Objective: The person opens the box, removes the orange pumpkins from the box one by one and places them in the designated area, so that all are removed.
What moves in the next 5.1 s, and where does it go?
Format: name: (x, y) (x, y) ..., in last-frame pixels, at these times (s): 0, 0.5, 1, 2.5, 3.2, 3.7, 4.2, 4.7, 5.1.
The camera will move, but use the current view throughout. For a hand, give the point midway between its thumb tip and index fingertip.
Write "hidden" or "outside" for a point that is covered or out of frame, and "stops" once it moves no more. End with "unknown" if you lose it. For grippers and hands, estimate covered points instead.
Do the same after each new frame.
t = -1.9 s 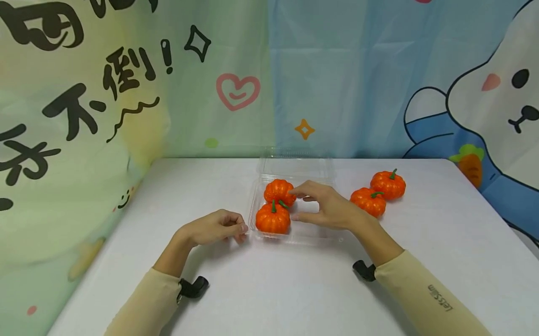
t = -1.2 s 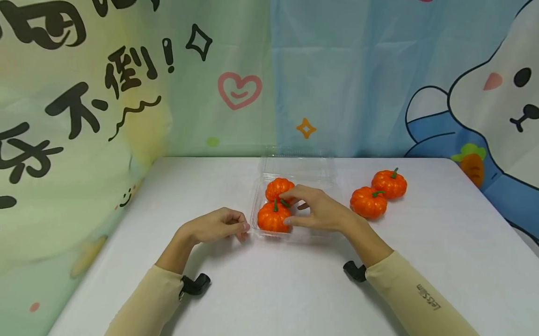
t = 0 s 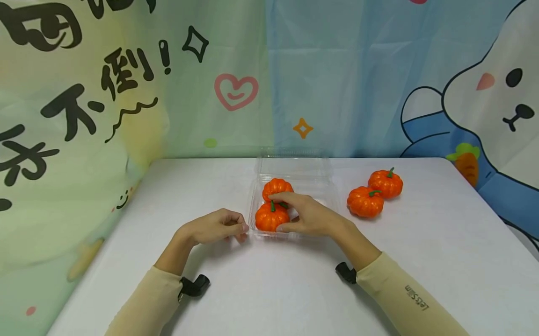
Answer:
orange toy pumpkin: (272, 217) (271, 216) (274, 217) (283, 212) (286, 210) (287, 213) (292, 211) (298, 206) (307, 203)
orange toy pumpkin: (277, 189) (277, 189) (280, 190) (292, 195) (306, 204) (308, 206) (303, 205) stops
right hand: (280, 213) (280, 210) (286, 207) (296, 202) (299, 203) (299, 206) (305, 206) (311, 206) (322, 201)

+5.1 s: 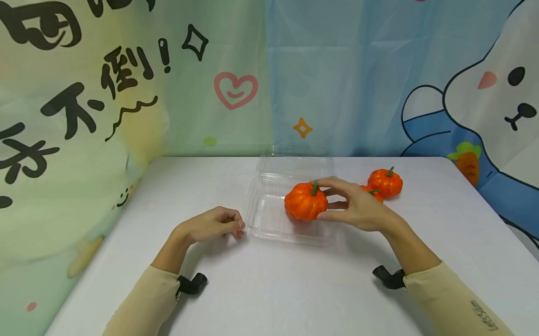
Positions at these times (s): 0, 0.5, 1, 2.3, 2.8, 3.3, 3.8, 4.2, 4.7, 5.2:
orange toy pumpkin: (306, 202) (323, 195) (345, 192) (401, 181) (416, 189) (420, 200) (422, 205) (422, 209) stops
right hand: (321, 201) (335, 196) (356, 193) (411, 187) (426, 193) (430, 200) (434, 205) (434, 207) (432, 204) (425, 190)

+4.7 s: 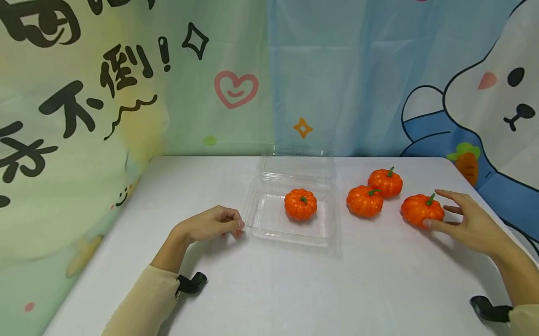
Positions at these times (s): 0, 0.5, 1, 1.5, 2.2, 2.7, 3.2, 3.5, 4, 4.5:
right hand: (431, 205) (424, 190) (397, 177) (362, 178) (327, 185) (311, 191) (302, 200) (303, 200) (300, 206) (298, 208)

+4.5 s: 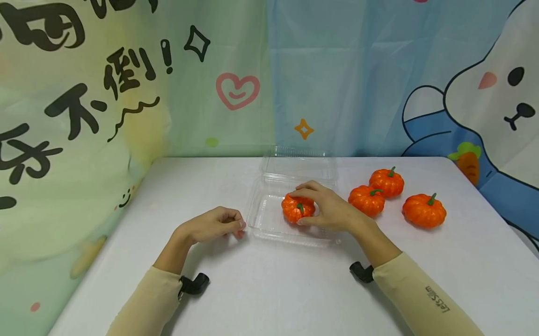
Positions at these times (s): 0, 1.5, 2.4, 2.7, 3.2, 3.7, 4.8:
orange toy pumpkin: (298, 208) (328, 194) (370, 207) (381, 212) (396, 217) (404, 222) (402, 233)
right hand: (300, 208) (330, 197) (371, 209) (382, 213) (397, 218) (407, 221) (405, 229)

